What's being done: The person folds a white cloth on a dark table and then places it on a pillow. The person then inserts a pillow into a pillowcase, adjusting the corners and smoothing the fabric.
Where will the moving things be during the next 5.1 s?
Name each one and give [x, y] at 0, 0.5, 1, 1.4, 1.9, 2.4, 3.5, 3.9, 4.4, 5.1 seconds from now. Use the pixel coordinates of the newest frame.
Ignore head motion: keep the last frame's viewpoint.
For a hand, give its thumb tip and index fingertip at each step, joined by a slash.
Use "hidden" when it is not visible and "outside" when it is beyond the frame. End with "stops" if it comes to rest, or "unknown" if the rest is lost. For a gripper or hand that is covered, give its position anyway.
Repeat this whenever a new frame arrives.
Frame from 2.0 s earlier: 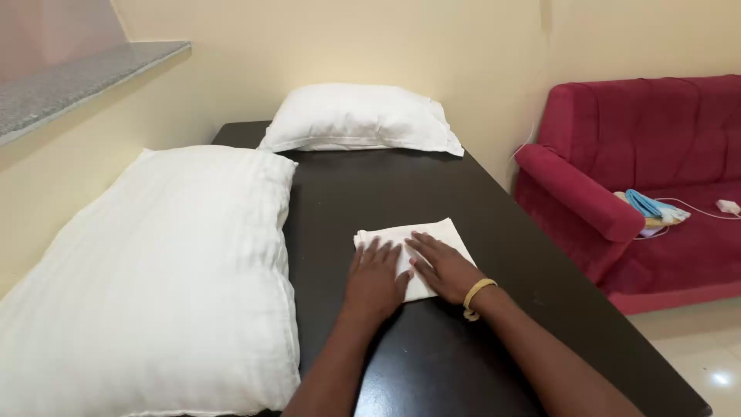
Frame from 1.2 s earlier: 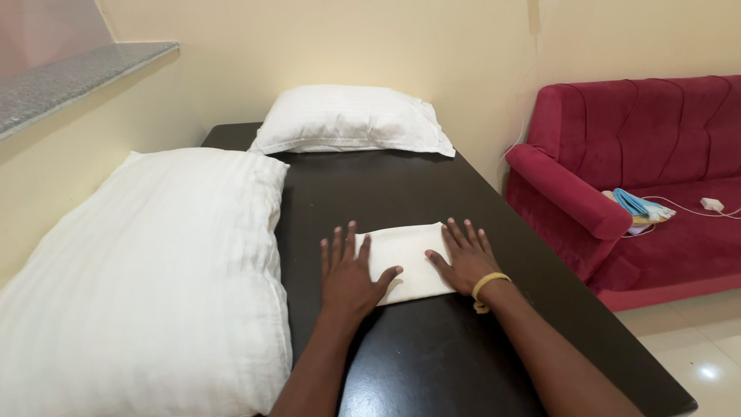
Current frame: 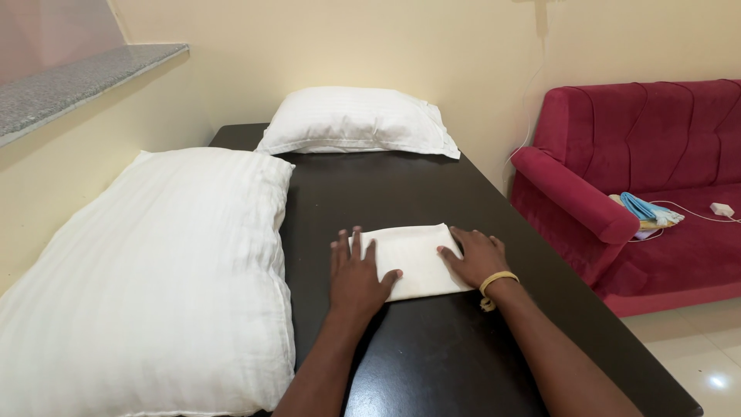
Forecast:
folded white cloth: [413, 262] [408, 263] [404, 262] [393, 250] [423, 231] [427, 239] [407, 246] [409, 254] [401, 251] [401, 249]
left hand: [399, 272]/[369, 239] [439, 304]/[439, 277] [427, 293]/[437, 285] [401, 270]/[427, 229] [375, 253]/[374, 242] [378, 234]/[372, 227] [377, 260]/[353, 220] [389, 266]/[378, 237] [414, 283]/[392, 250] [409, 272]/[388, 249]
right hand: [441, 249]/[454, 229] [448, 255]/[465, 232] [451, 244]/[445, 247] [432, 250]/[432, 225] [462, 215]/[466, 217] [479, 204]/[482, 210] [442, 234]/[442, 216] [441, 238]/[439, 217] [408, 267]/[412, 239] [407, 281]/[396, 250]

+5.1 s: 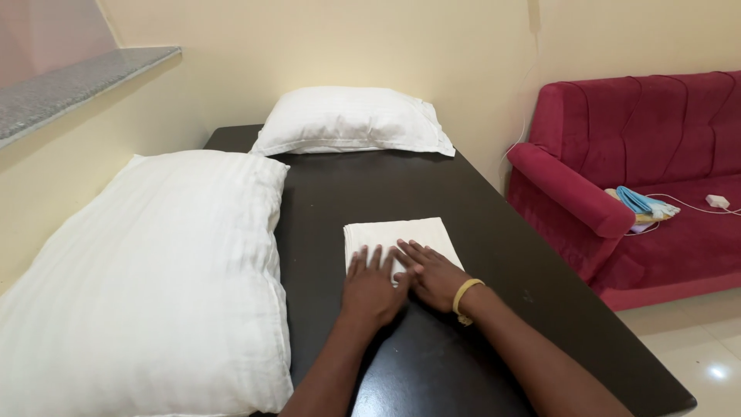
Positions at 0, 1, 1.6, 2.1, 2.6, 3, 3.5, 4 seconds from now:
folded white cloth: [399, 248] [403, 248] [398, 251] [397, 258] [396, 258] [397, 261] [392, 266] [375, 276]
left hand: [407, 270]/[387, 248] [380, 240]/[359, 226] [380, 249]/[354, 225] [393, 265]/[367, 239] [392, 263]/[365, 238] [392, 266]/[363, 239] [380, 268]/[352, 241] [368, 271]/[339, 255]
right hand: [406, 279]/[395, 249] [397, 279]/[396, 247] [394, 284]/[393, 250] [398, 272]/[400, 242] [400, 275]/[412, 237] [404, 275]/[419, 235] [407, 275]/[411, 242] [392, 285]/[395, 248]

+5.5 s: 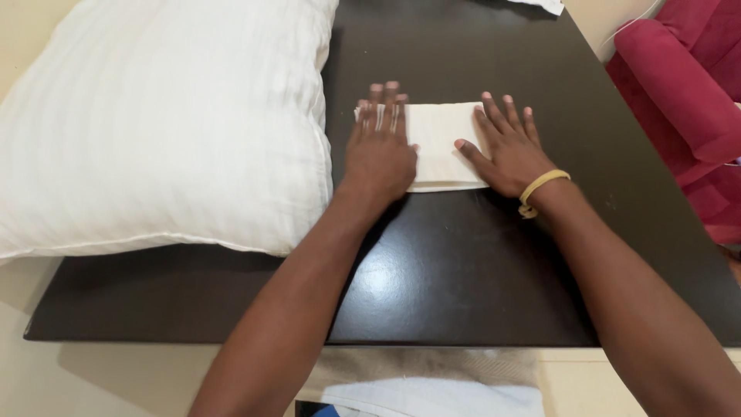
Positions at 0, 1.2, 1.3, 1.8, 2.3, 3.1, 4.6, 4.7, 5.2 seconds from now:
folded white cloth: [431, 146] [418, 146] [417, 147] [417, 148] [417, 149] [421, 146] [430, 167] stops
left hand: [417, 143]/[398, 93] [440, 196]/[376, 111] [440, 196]/[376, 113] [439, 197]/[373, 117] [433, 208]/[372, 119] [431, 187]/[375, 107] [411, 161]/[402, 148] [412, 157]/[388, 150] [370, 153]/[381, 156]
right hand: [461, 144]/[480, 105] [429, 159]/[432, 116] [429, 161]/[433, 116] [432, 159]/[440, 115] [444, 150]/[459, 110] [454, 143]/[471, 105] [457, 147]/[485, 119] [466, 132]/[473, 99] [471, 153]/[487, 128]

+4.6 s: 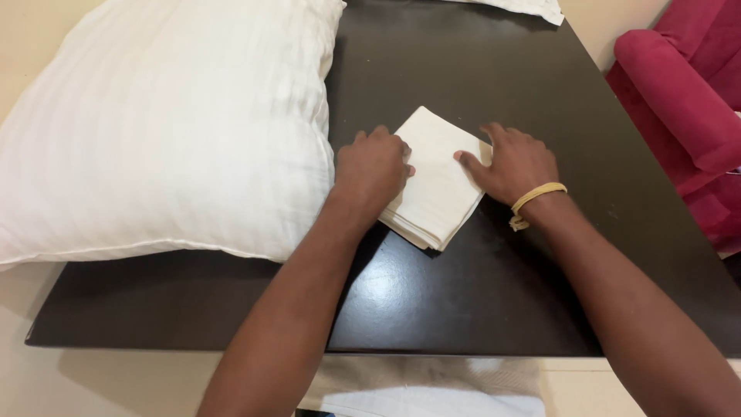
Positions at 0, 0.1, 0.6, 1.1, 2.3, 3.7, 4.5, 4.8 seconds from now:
folded white cloth: [432, 177] [434, 177] [437, 175] [439, 169] [446, 143] [424, 163] [432, 172] [432, 166]
left hand: [413, 172]/[404, 158] [414, 168]/[390, 160] [372, 163]/[383, 166] [377, 207]/[406, 182] [402, 173]/[382, 146] [396, 157]/[373, 150] [413, 174]/[384, 150] [410, 163]/[390, 152]
right hand: [459, 158]/[487, 130] [468, 143]/[474, 110] [472, 164]/[488, 139] [483, 154]/[478, 148] [483, 158]/[483, 161] [458, 144]/[469, 125] [458, 132]/[452, 126] [458, 137]/[450, 118]

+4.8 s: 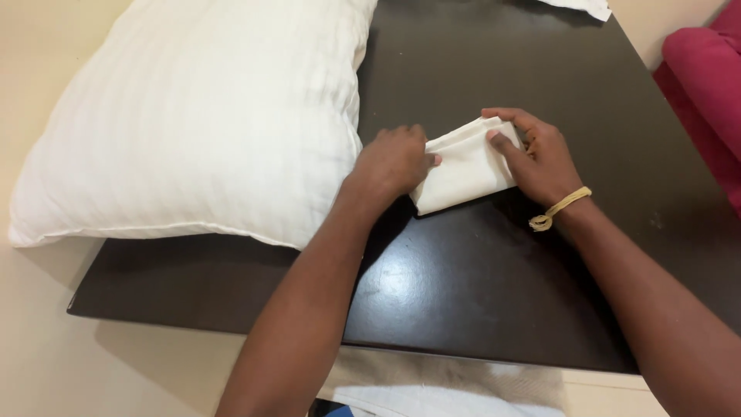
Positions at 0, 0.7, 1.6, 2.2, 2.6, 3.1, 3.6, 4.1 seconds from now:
folded white cloth: [461, 164] [460, 163] [450, 167] [460, 152] [457, 150] [458, 148] [463, 145] [465, 149]
left hand: [437, 160]/[418, 148] [433, 153]/[418, 140] [437, 146]/[436, 140] [475, 152]/[455, 114] [445, 188]/[411, 115] [435, 178]/[415, 116] [440, 161]/[432, 100] [429, 170]/[428, 130]
right hand: [490, 135]/[482, 116] [479, 137]/[488, 107] [452, 174]/[451, 130] [461, 164]/[459, 121] [459, 158]/[464, 115] [458, 154]/[464, 129] [456, 185]/[468, 122] [457, 183]/[472, 118]

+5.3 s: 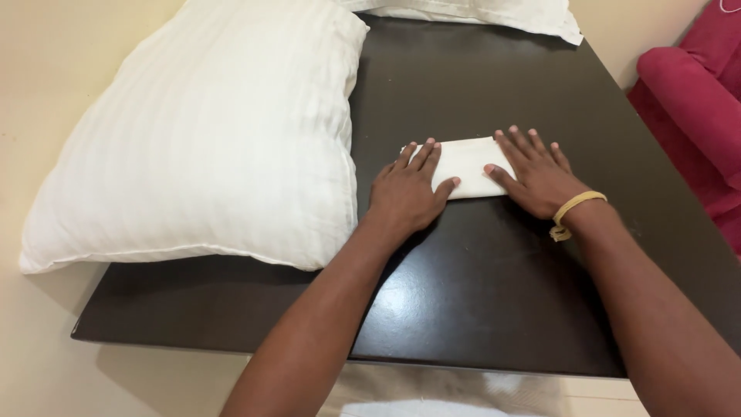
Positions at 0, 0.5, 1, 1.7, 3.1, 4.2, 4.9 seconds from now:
folded white cloth: [463, 168] [462, 165] [468, 162] [467, 183] [464, 185] [459, 177] [459, 180]
left hand: [455, 180]/[434, 143] [453, 201]/[437, 167] [458, 190]/[441, 149] [425, 165]/[413, 134] [464, 226]/[440, 164] [437, 208]/[436, 180] [429, 203]/[404, 147]
right hand: [490, 170]/[501, 133] [483, 200]/[484, 165] [494, 156]/[489, 136] [499, 158]/[502, 143] [482, 188]/[484, 151] [462, 211]/[449, 170] [462, 215]/[451, 169]

